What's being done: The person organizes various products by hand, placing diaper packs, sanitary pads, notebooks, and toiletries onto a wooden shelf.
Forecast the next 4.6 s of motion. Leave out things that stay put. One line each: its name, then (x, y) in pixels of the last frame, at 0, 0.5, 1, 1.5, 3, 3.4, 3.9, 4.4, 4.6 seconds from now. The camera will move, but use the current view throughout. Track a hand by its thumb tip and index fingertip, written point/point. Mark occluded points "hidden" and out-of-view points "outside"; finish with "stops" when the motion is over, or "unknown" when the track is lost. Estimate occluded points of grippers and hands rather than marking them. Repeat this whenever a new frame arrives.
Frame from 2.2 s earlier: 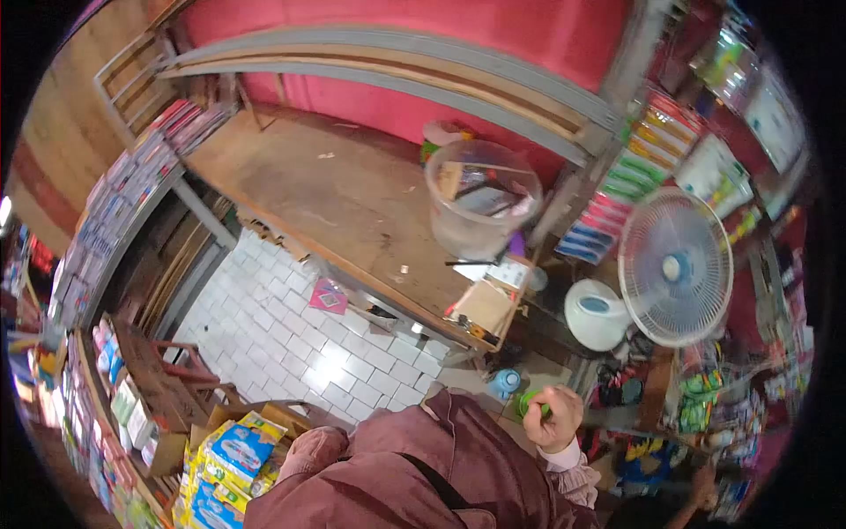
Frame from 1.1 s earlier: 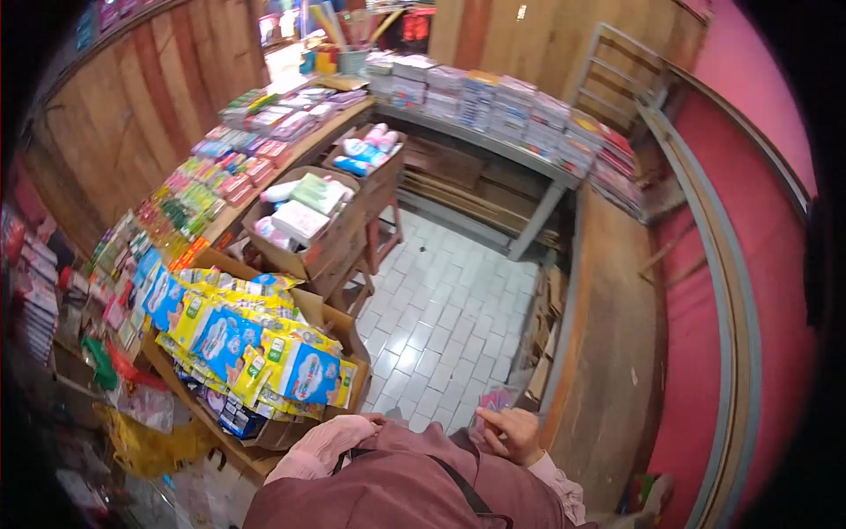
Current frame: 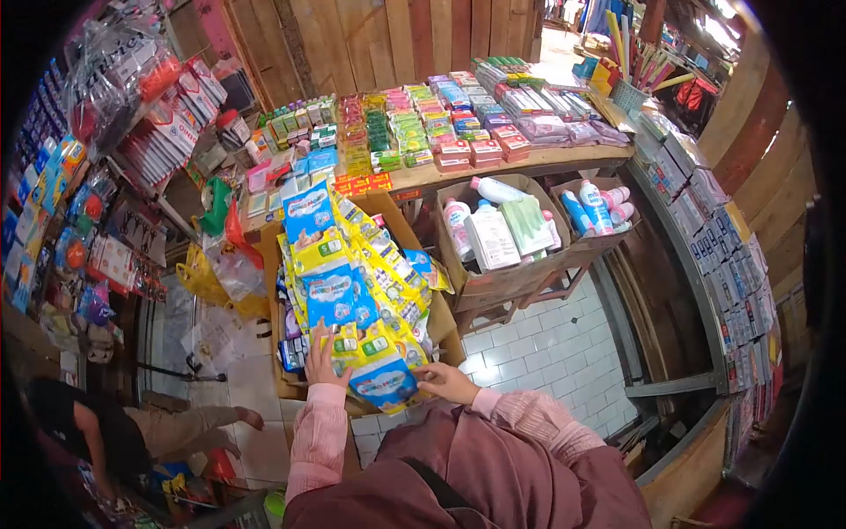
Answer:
short blue and yellow diaper pack strip: (358, 339) (351, 332) (328, 306) (413, 363) (688, 470) (687, 478) (693, 460) stops
left hand: (352, 369)/(334, 337) (339, 354)/(336, 334) (256, 295)/(267, 282) (338, 310)/(387, 296) (708, 414)/(717, 411) (695, 447)/(705, 447) (695, 445)/(700, 450) (700, 445)/(704, 453) (702, 446)/(701, 452)
right hand: (419, 386)/(415, 370) (399, 374)/(407, 367) (387, 323)/(393, 330) (430, 287)/(390, 296) (661, 522)/(658, 526) (686, 501)/(682, 506) (703, 454)/(711, 456) (706, 459)/(711, 455) (706, 462)/(705, 462)

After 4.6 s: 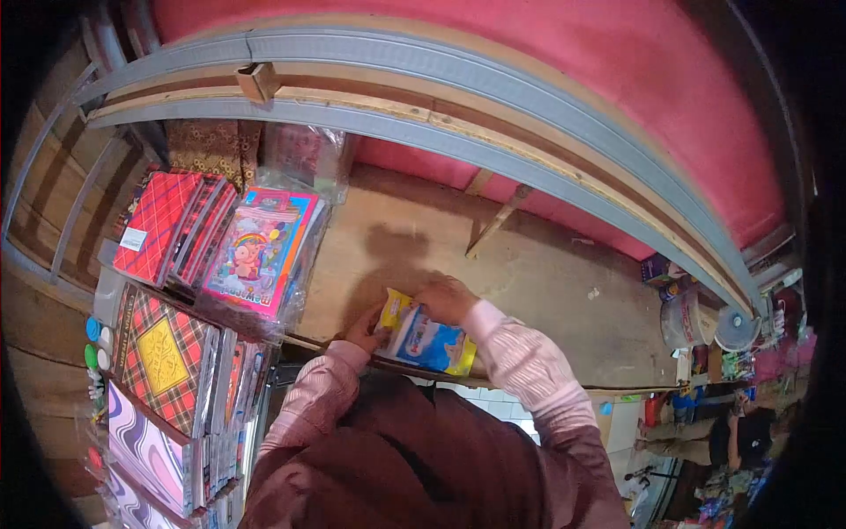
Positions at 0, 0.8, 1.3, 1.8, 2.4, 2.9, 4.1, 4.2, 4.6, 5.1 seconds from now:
short blue and yellow diaper pack strip: (427, 339) (418, 334) (433, 314) (400, 203) (391, 192) stops
left hand: (392, 329)/(384, 303) (379, 331)/(377, 307) (390, 292)/(388, 257) (323, 366)/(314, 342) (337, 361)/(337, 340) (420, 424)/(424, 420) (576, 500)/(577, 500) (577, 500)/(578, 500) (592, 514)/(593, 514) outside
right hand: (427, 315)/(418, 306) (464, 327)/(468, 299) (441, 283)/(437, 269) (423, 221)/(422, 222) (432, 243)/(435, 238) (513, 377)/(505, 367) outside outside outside outside

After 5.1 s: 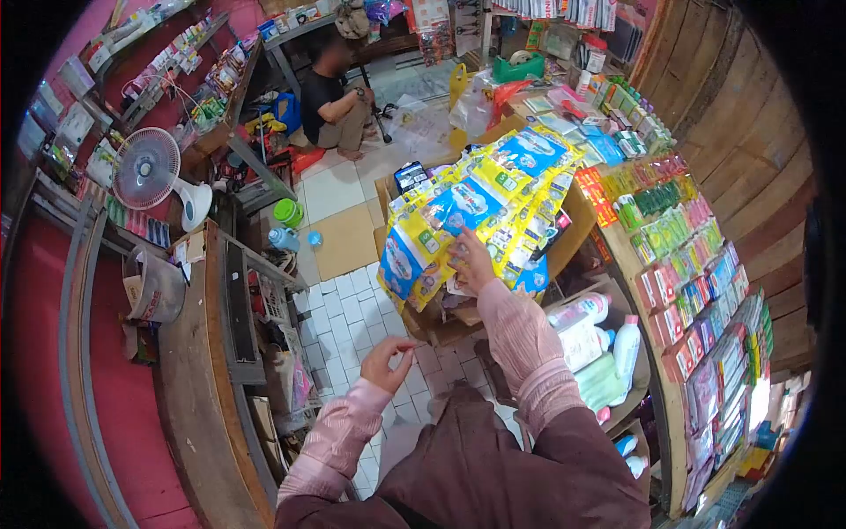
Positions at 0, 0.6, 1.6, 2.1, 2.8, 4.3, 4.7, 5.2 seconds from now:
long blue and yellow diaper pack strip: (463, 208) (453, 214) (252, 422) outside (261, 522) (267, 501) (272, 499) (267, 515)
left hand: (409, 353)/(410, 346) (449, 280)/(442, 255) (219, 474)/(223, 445) unknown
right hand: (462, 237)/(463, 227) (492, 195)/(494, 186) (318, 511)/(288, 505) (292, 524)/outside (218, 469)/(216, 465) (236, 493)/(238, 489) (240, 502)/(239, 494) (240, 522)/(228, 515)

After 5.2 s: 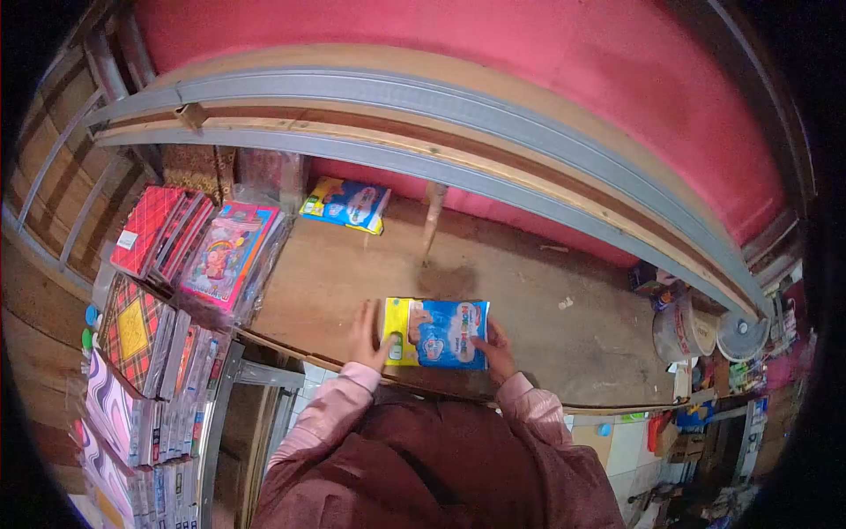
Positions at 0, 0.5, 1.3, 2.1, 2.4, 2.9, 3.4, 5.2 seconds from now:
long blue and yellow diaper pack strip: (435, 333) (389, 340) (338, 243) (376, 235) (359, 267) (344, 206) (347, 197) hidden
left hand: (396, 342)/(375, 306) (356, 333)/(339, 286) (333, 248)/(332, 238) (355, 213)/(361, 208) (346, 270)/(357, 251) (268, 303)/(250, 275) (260, 357)/(241, 332) outside
right hand: (471, 340)/(480, 315) (435, 345)/(438, 323) (427, 301)/(435, 273) (459, 330)/(467, 306) (391, 284)/(410, 241) (369, 206)/(380, 202) (366, 196)/(371, 204) unknown

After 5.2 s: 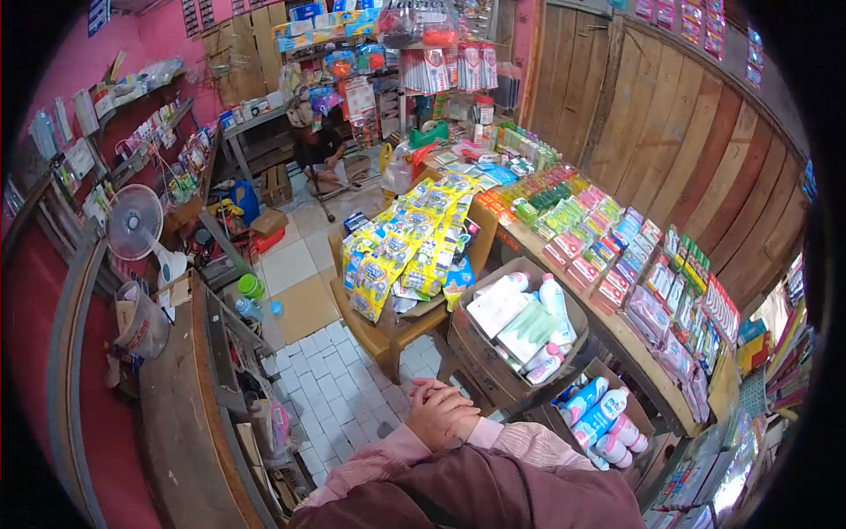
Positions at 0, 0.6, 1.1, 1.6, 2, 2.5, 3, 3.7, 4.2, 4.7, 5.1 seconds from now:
yellow Sweety diaper pack strip: (403, 235) (403, 235) (403, 235) (403, 235) (413, 239) (402, 195) (322, 256) (174, 244) (126, 280) outside (218, 523)
left hand: (458, 424)/(474, 411) (387, 364)/(401, 351) (391, 287)/(402, 267) (391, 275)/(392, 256) (385, 267)/(384, 250) (362, 180)/(359, 156) (337, 160)/(338, 143) (161, 85)/(167, 68) (78, 109)/(80, 80) unknown

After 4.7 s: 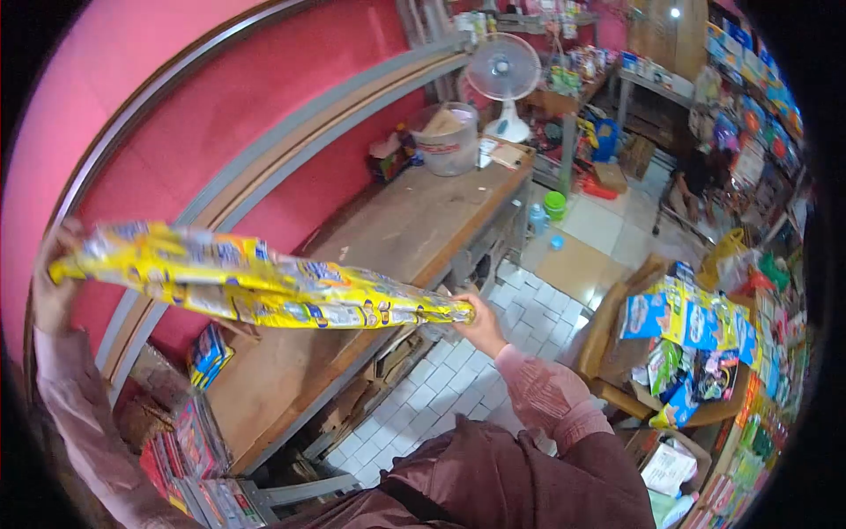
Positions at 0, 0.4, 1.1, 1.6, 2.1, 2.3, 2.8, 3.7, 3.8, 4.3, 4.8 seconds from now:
yellow Sweety diaper pack strip: (264, 284) (329, 315) (374, 319) (381, 326) (379, 327) (374, 322) (338, 339) (341, 325) (342, 323) (349, 328) (349, 322)
left hand: (83, 271)/(77, 248) (212, 374)/(206, 377) (285, 388)/(279, 391) (282, 393)/(280, 396) (280, 385)/(276, 389) (274, 380)/(271, 384) (270, 366)/(265, 372) (283, 316)/(278, 321) (294, 304)/(289, 309) (349, 283)/(342, 284) (363, 285)/(358, 280)
right hand: (453, 322)/(456, 300) (429, 248)/(412, 233) (432, 227)/(435, 218) (435, 241)/(436, 235) (442, 249)/(444, 240) (431, 244)/(433, 232) (321, 337)/(300, 309) (328, 324)/(317, 315) (341, 307)/(329, 300) (364, 310)/(351, 307) (353, 271)/(341, 264)

